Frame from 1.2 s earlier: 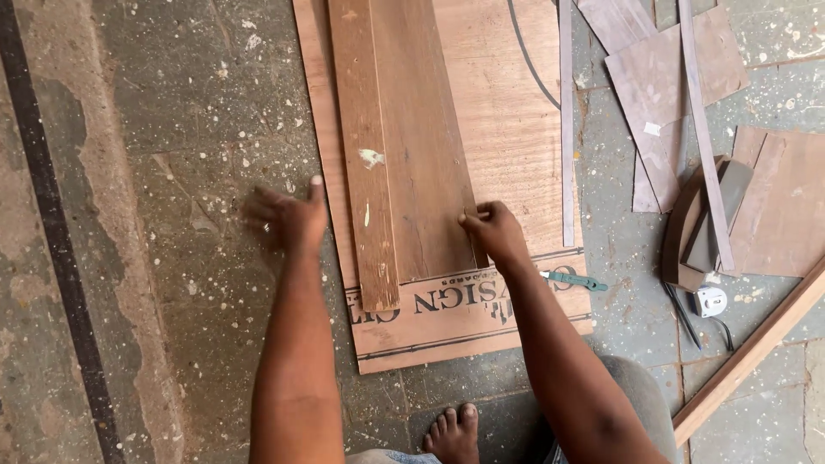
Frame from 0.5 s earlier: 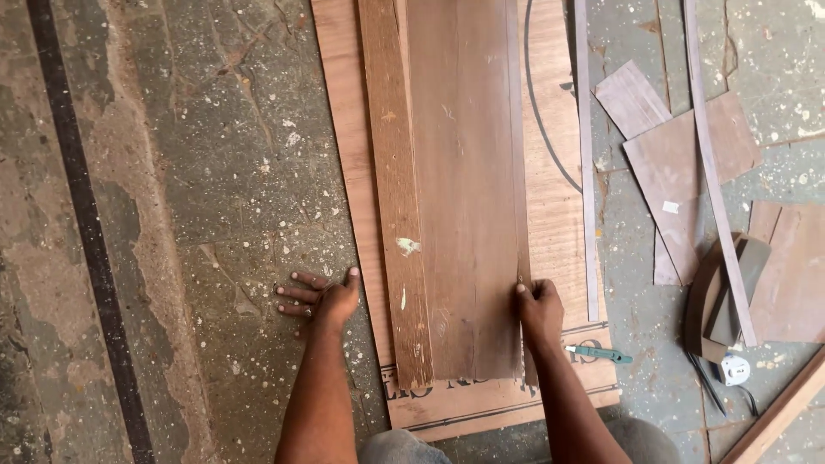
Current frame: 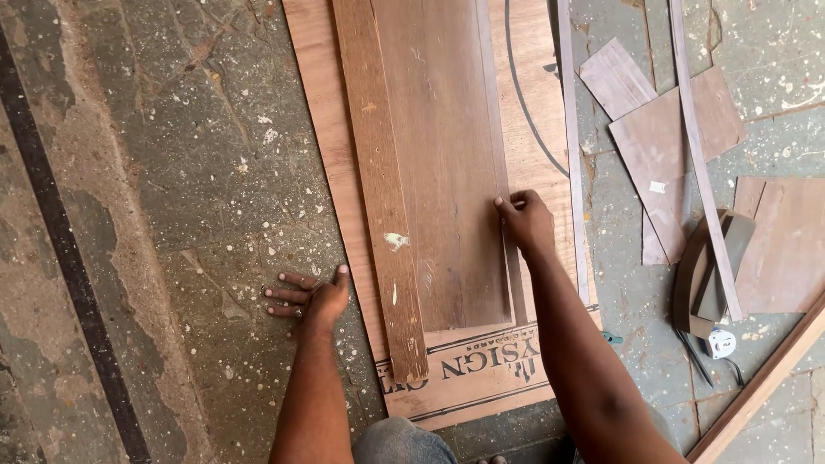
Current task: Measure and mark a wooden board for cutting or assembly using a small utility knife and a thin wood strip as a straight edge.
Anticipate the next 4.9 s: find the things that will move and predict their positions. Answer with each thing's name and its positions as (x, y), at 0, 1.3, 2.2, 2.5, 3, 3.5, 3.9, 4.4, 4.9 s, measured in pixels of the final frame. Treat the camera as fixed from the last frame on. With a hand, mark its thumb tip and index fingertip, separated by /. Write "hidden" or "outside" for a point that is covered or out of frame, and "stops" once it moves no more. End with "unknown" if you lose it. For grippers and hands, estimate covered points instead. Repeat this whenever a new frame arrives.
brown wood-grain laminate sheet: (438, 122) (437, 129) (428, 124) (430, 123) (433, 126) (432, 123) (432, 122) (419, 136) (419, 136)
thin brown laminate strip: (494, 119) (488, 123) (484, 121) (487, 121) (488, 124) (488, 121) (487, 119) (484, 117) (471, 144)
left hand: (345, 265)/(280, 276) (337, 285)/(276, 301) (337, 293)/(274, 309) (338, 292)/(277, 307) (340, 292)/(277, 308) (339, 290)/(277, 304) (340, 289)/(278, 304) (333, 285)/(270, 299) (322, 280)/(254, 291)
right hand: (497, 199)/(514, 201) (469, 59)/(490, 63) (463, 10)/(483, 9) (464, 15)/(488, 2) (466, 15)/(488, 3) (468, 9)/(486, 8) (467, 12)/(485, 14) (495, 138)/(514, 123) (488, 332)/(498, 329)

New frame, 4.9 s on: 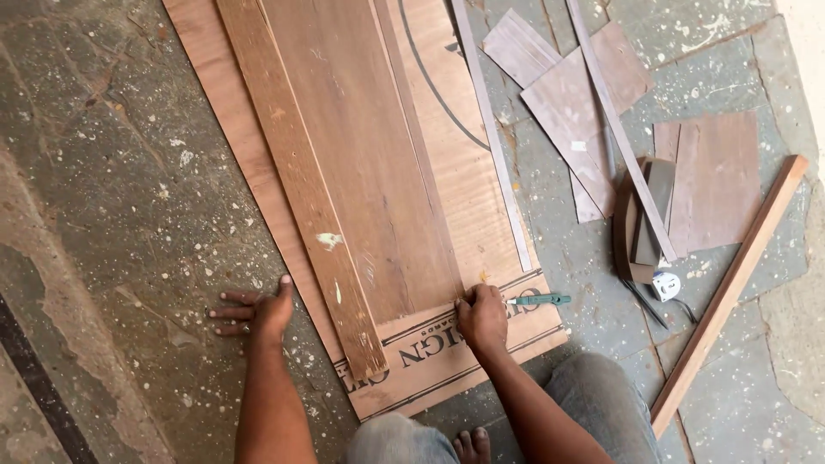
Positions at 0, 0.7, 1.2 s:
thin brown laminate strip: (412, 119) (409, 112) (464, 113)
left hand: (287, 275)/(221, 297) (387, 390)/(361, 346) (390, 406)/(369, 353)
right hand: (460, 301)/(470, 298) (447, 286)/(457, 278) (513, 271)/(539, 256)

